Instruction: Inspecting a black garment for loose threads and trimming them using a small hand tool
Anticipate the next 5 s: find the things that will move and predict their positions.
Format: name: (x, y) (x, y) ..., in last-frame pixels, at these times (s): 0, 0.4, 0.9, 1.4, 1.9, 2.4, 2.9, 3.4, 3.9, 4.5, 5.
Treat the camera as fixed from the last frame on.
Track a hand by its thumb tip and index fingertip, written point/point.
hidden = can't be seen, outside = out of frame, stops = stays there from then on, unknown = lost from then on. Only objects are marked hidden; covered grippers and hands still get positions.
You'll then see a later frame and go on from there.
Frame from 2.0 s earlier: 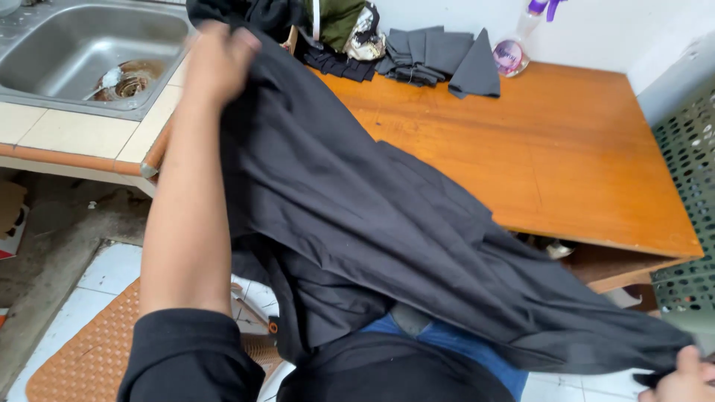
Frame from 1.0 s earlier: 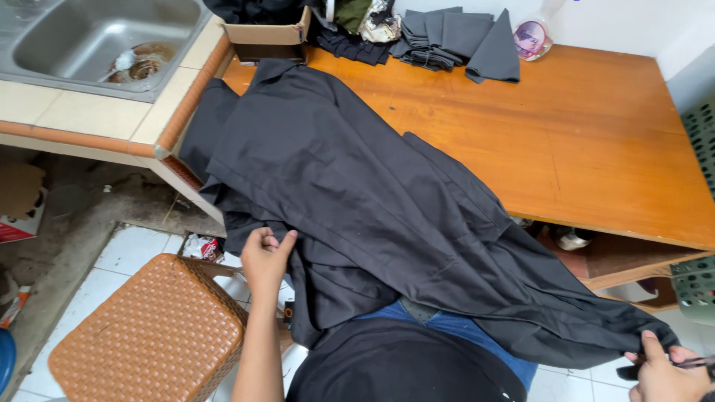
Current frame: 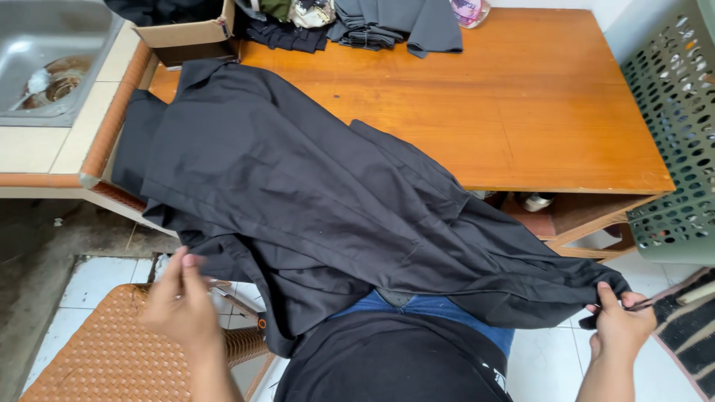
small black thread snips: (628, 309) (633, 313) (628, 315) (623, 314) (622, 314) (621, 314) (614, 311) (605, 307) (480, 318) (475, 310) (473, 307)
left hand: (187, 257)/(189, 251) (365, 269)/(363, 251) (351, 259)/(357, 261) (355, 253)/(344, 252) (348, 255)/(342, 260) (357, 260)/(353, 262) (353, 269)/(342, 263) (396, 289)/(369, 313) (425, 319)/(404, 337) (424, 317)/(393, 337) (423, 315)/(400, 328)
right hand: (608, 284)/(625, 302) (609, 289)/(626, 307) (606, 291)/(623, 308) (603, 289)/(619, 308) (600, 291)/(617, 309) (598, 292)/(615, 311) (608, 294)/(622, 318) (579, 288)/(569, 296) (435, 310)/(435, 300) (446, 298)/(444, 309) (446, 294)/(442, 303)

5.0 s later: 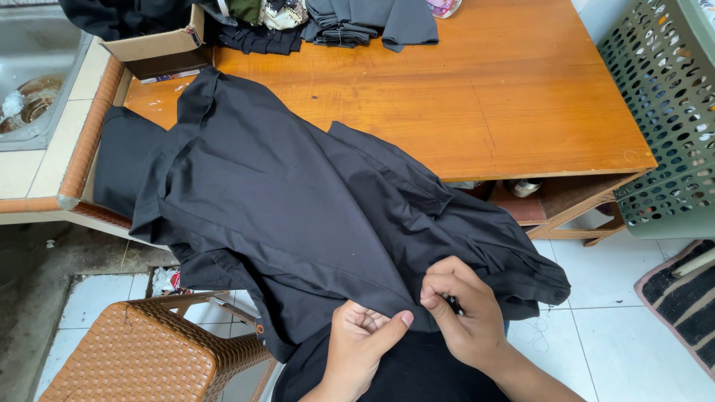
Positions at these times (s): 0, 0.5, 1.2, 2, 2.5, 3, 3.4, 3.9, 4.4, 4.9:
small black thread snips: (454, 304) (451, 301) (452, 296) (406, 299) (393, 294) (390, 294) (392, 293) (443, 288) (433, 311) (517, 323)
left hand: (409, 313)/(386, 329) (374, 313)/(341, 302) (382, 287)/(385, 293) (369, 283)/(375, 295) (365, 283)/(373, 293) (366, 283)/(374, 295) (361, 283)/(369, 293) (266, 270)/(267, 293) (343, 278)/(352, 279) (323, 274)/(363, 265)
right hand: (426, 292)/(424, 301) (425, 287)/(417, 296) (439, 298)/(435, 284) (402, 309)/(391, 274) (393, 303)/(390, 282) (387, 298)/(385, 284) (388, 295)/(388, 283) (418, 296)/(442, 290) (426, 303)/(428, 305) (477, 298)/(512, 324)

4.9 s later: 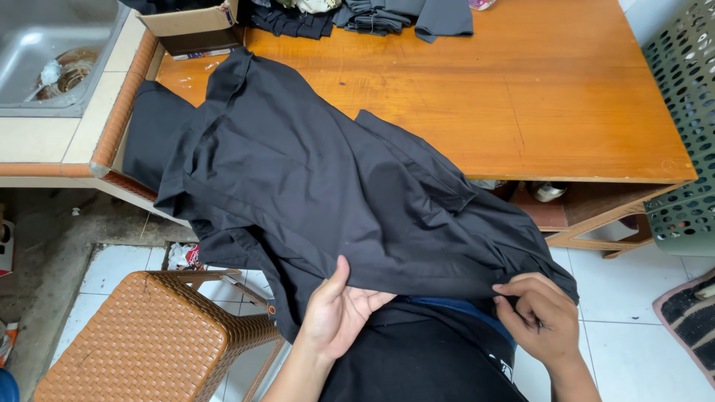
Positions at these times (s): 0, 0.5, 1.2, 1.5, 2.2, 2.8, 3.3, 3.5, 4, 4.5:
black garment: (335, 203) (337, 204) (352, 188) (351, 187) (351, 189) (340, 191) (342, 189) (343, 191) (334, 189) (334, 193)
small black thread snips: (537, 324) (476, 324) (505, 308) (537, 327) (540, 323) (468, 232) (488, 237) (451, 236) (432, 228) (400, 226)
left hand: (343, 257)/(383, 252) (340, 265)/(401, 264) (287, 255)/(330, 229) (263, 255)/(287, 228) (279, 253)/(306, 228) (271, 254)/(290, 236) (264, 255)/(286, 239) (262, 258)/(285, 242) stops
right hand: (497, 295)/(532, 324) (440, 299)/(477, 317) (512, 292)/(510, 300) (548, 306)/(541, 319) (546, 311)/(528, 291) (448, 236)/(459, 221) (467, 223)/(462, 223) (438, 216)/(435, 217) (426, 213)/(422, 215) (401, 213)/(393, 213)

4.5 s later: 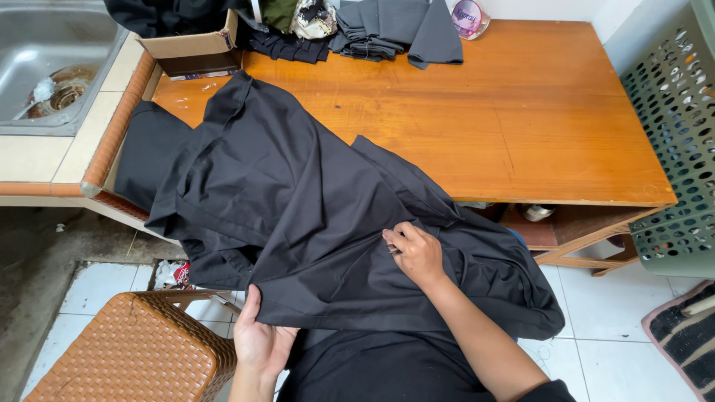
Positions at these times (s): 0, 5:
black garment: (330, 217) (325, 234)
small black thread snips: (394, 249) (561, 318)
right hand: (395, 237)/(388, 236) (542, 294)/(542, 312)

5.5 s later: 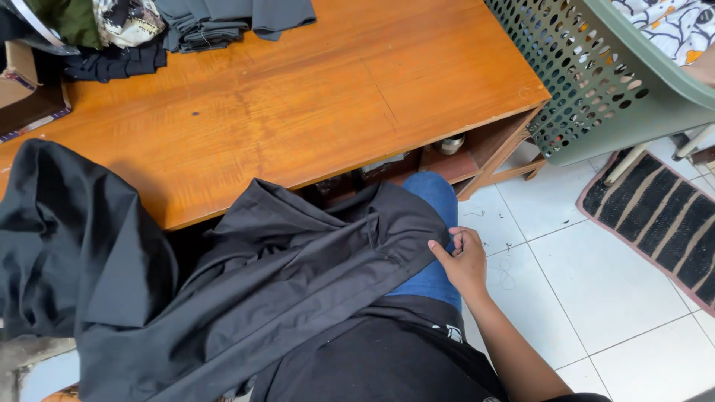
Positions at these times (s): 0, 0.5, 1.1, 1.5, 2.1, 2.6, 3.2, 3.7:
black garment: (218, 285) (223, 285) (229, 326) (200, 334) (200, 331) (202, 328) (210, 329) (217, 329)
small black thread snips: (456, 251) (459, 251) (434, 318) outside (407, 372) outside (381, 390) (406, 325)
right hand: (432, 243)/(455, 251) (441, 242)/(463, 255) (498, 308)/(510, 281) outside (373, 321)/(397, 353) (363, 370)/(387, 398) (322, 376)/(373, 386) (361, 342)/(405, 346)

